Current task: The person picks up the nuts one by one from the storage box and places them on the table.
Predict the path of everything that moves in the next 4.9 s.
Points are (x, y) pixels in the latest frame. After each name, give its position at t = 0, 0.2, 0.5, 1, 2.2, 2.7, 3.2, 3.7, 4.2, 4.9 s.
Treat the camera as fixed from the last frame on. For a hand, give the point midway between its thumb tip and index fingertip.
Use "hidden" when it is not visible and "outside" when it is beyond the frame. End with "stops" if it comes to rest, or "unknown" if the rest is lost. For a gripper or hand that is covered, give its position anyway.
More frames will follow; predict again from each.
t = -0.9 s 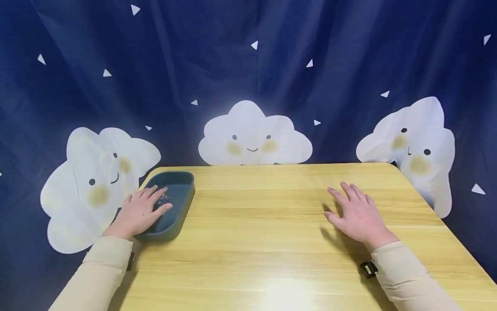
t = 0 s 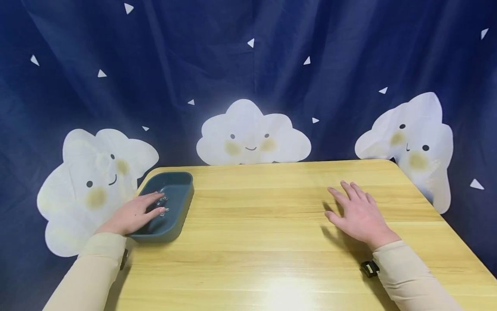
teal plastic storage box: (162, 206) (163, 205) (169, 204) (181, 204) (225, 205) (249, 218) (268, 222) (275, 220) stops
left hand: (161, 202) (163, 204) (167, 206) (177, 209) (213, 238) (228, 255) (246, 258) (252, 257) stops
right hand: (328, 201) (326, 201) (324, 200) (324, 202) (324, 203) (324, 202) (320, 201) (303, 198) (279, 195) (262, 203)

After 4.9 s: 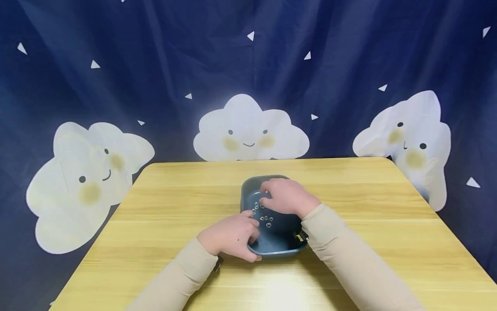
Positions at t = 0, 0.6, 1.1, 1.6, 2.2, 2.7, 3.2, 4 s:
small silver nut: (271, 219) (271, 219) (271, 218) (270, 217) (268, 213) (270, 203) (290, 193) (312, 194)
right hand: (260, 199) (271, 217) (273, 220) (272, 222) (271, 215) (275, 203) (294, 194) (315, 195)

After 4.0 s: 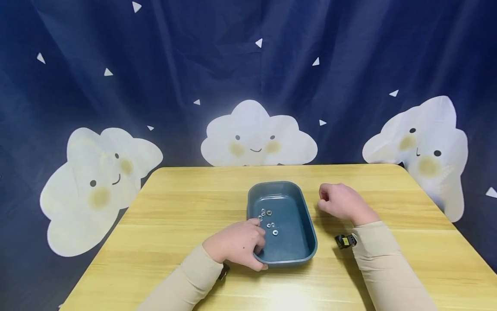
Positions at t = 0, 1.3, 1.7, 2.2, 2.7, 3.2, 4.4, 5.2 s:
small silver nut: (320, 201) (318, 209) stops
right hand: (323, 203) (321, 211) (319, 212) (320, 212) (319, 212) (319, 208) (312, 203) (296, 203)

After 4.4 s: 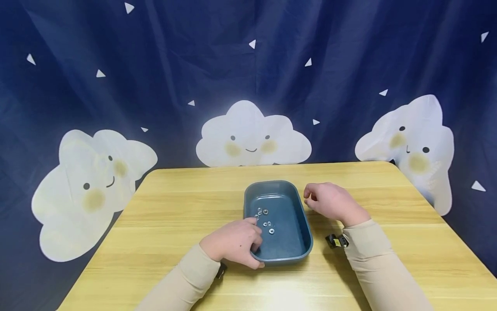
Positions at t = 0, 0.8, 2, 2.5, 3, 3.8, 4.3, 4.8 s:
right hand: (307, 200) (291, 201) (269, 206) (267, 218) (267, 224) (269, 234) (273, 235) (277, 234)

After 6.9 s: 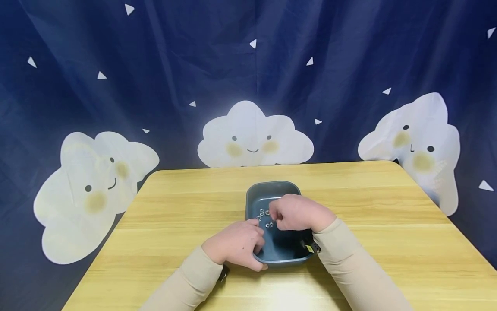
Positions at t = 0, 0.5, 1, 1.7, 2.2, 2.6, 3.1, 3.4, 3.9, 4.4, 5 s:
larger silver nut: (276, 221) (283, 213) (289, 207) (307, 197) (315, 197) (317, 200) (321, 206) stops
right hand: (277, 222) (286, 213) (291, 208) (308, 198) (316, 197) (319, 199) (323, 205) (323, 206) (322, 208) (323, 208) (317, 201)

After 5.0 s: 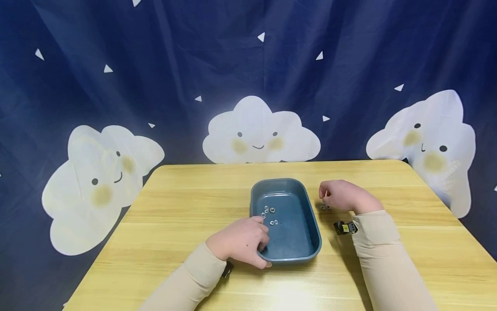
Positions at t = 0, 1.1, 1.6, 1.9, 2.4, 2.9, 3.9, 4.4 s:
right hand: (324, 199) (293, 204) (285, 207) (280, 208) (276, 209) (274, 218) (279, 226) (281, 230)

